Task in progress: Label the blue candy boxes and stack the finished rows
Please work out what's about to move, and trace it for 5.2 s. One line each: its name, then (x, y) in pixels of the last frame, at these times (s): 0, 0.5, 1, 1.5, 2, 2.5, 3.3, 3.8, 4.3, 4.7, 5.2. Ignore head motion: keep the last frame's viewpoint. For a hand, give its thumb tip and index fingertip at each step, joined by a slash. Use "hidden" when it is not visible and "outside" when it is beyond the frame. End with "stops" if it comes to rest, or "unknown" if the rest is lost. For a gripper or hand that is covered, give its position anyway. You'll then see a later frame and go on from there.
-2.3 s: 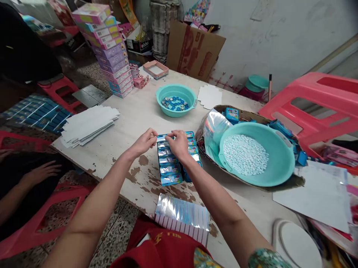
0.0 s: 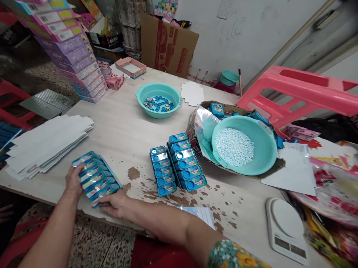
row of blue candy boxes: (96, 178) (112, 210) (112, 210) (112, 210) (112, 210) (112, 210) (112, 210) hidden hidden hidden hidden
holographic sticker sheet: (199, 216) (204, 229) (206, 239) (202, 235) (221, 242) (221, 242) (195, 231) (194, 234) (195, 232) (196, 230) (208, 236)
holographic label strip: (83, 159) (113, 177) (113, 177) (113, 177) (113, 177) (113, 177) hidden hidden hidden hidden hidden
holographic label strip: hidden hidden hidden (203, 215) (219, 221) (194, 184) (192, 181) stops
holographic label strip: hidden hidden hidden hidden hidden hidden hidden hidden hidden (207, 222) (204, 187)
left hand: (87, 161)/(86, 163) (188, 221)/(189, 217) (202, 213)/(201, 219) (198, 209)/(198, 213) (220, 225)/(220, 234) (192, 186)/(190, 184) (194, 217)/(189, 210) (194, 210)/(195, 212) (194, 209)/(194, 213) (197, 206)/(197, 208) (199, 190)/(198, 186)

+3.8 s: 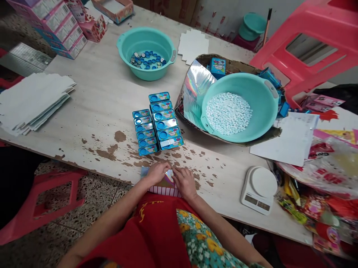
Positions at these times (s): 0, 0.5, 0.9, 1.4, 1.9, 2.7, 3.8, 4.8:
holographic label strip: hidden hidden (175, 177) (165, 143) (164, 135) stops
left hand: (169, 169)/(170, 171) (169, 168)/(170, 171) (171, 165)/(172, 168) (159, 145)/(161, 143) (155, 137)/(154, 135) (164, 168)/(165, 172) (151, 124)/(152, 121) (162, 168)/(162, 172)
right hand: (173, 176)/(172, 170) (176, 178)/(171, 172) (180, 179)/(180, 182) (174, 142)/(175, 144) (173, 128)/(175, 126) (171, 176)/(170, 166) (165, 121)/(166, 123) (185, 173)/(189, 164)

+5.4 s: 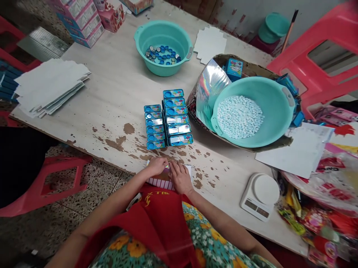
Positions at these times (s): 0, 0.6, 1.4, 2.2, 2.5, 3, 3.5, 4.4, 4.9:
holographic label strip: hidden (170, 173) (172, 108) stops
holographic label strip: hidden hidden hidden hidden hidden hidden hidden (173, 155) (169, 104)
left hand: (167, 162)/(167, 165) (168, 160)/(168, 164) (168, 108)/(167, 107) (166, 107)/(165, 105) (162, 112)/(162, 107) (163, 153)/(164, 155) (163, 162)/(163, 166) (169, 156)/(167, 165) (164, 100)/(163, 97)
right hand: (171, 174)/(169, 164) (173, 173)/(173, 175) (180, 107)/(182, 111) (179, 106)/(186, 105) (180, 105)/(185, 107) (197, 146)/(201, 140) (177, 166)/(177, 159) (179, 154)/(180, 156) (176, 96)/(177, 100)

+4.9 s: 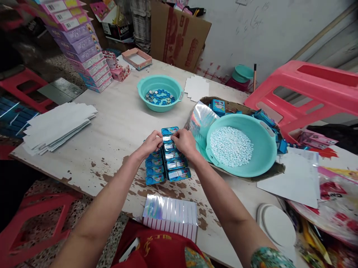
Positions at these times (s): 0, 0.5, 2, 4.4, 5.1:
row of blue candy boxes: (175, 154) (175, 154) (175, 154) (85, 161) (91, 158)
holographic sticker sheet: (171, 217) (171, 217) (169, 218) (140, 213) (171, 216)
holographic label strip: (176, 174) (176, 174) (176, 174) (84, 180) (86, 176)
holographic label strip: (174, 165) (174, 165) (174, 165) (84, 172) (85, 168)
holographic label strip: (172, 156) (172, 156) (172, 156) (83, 163) (85, 160)
holographic label strip: (169, 147) (169, 147) (169, 147) (82, 154) (84, 153)
holographic label strip: (167, 138) (170, 137) (171, 137) (82, 147) (84, 146)
holographic label strip: hidden hidden (162, 212) (82, 140) (84, 140)
left hand: (163, 139)/(162, 136) (158, 162)/(164, 154) (159, 196)/(161, 198) (80, 153)/(82, 149) (153, 203)/(155, 195)
right hand: (173, 135)/(174, 137) (182, 135)/(181, 132) (165, 211)/(165, 214) (76, 153)/(88, 146) (187, 207)/(192, 203)

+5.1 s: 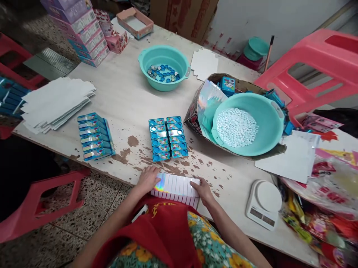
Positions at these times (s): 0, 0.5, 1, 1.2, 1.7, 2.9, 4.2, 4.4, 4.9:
holographic sticker sheet: (176, 189) (186, 196) (184, 192) (184, 193) (183, 193) (183, 193) (183, 193) (183, 194) (181, 192)
holographic label strip: hidden hidden hidden (173, 181) (171, 179) (158, 158) (161, 157) stops
left hand: (160, 178)/(161, 171) (170, 181)/(170, 183) (171, 178)/(172, 180) (171, 178)/(173, 180) (171, 179)/(170, 184) (152, 159)/(152, 156) (168, 184)/(169, 181) (165, 185)/(168, 184) (167, 177)/(167, 181)
right hand: (192, 181)/(195, 178) (203, 186)/(205, 180) (177, 187)/(173, 180) (177, 187)/(175, 186) (174, 175)/(175, 177) (164, 157)/(165, 160) (179, 183)/(179, 184) (178, 183)/(178, 182) (172, 184)/(169, 179)

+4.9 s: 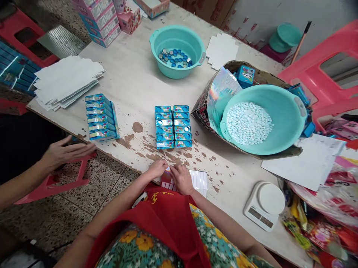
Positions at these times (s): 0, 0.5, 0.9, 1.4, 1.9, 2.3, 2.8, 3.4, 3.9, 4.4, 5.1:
holographic label strip: hidden (170, 169) (166, 150) (162, 138) (164, 139) (166, 138) (157, 137) (160, 138) (160, 138) (163, 137) (163, 137)
left hand: (167, 165)/(167, 168) (169, 162)/(170, 164) (163, 152)/(163, 154) (156, 136)/(154, 135) (157, 137)/(159, 134) (163, 133)/(164, 131) (153, 131)/(151, 129) (154, 135)/(155, 134) (161, 145)/(156, 137) (166, 169)/(168, 168) (165, 165)/(165, 167)
right hand: (171, 172)/(169, 167) (174, 172)/(174, 174) (169, 147)/(170, 149) (170, 135)/(170, 132) (164, 141)/(168, 132) (162, 143)/(167, 132) (165, 132)/(161, 139) (167, 134)/(170, 133) (164, 145)/(164, 135) (177, 172)/(178, 173) (178, 165)/(179, 168)

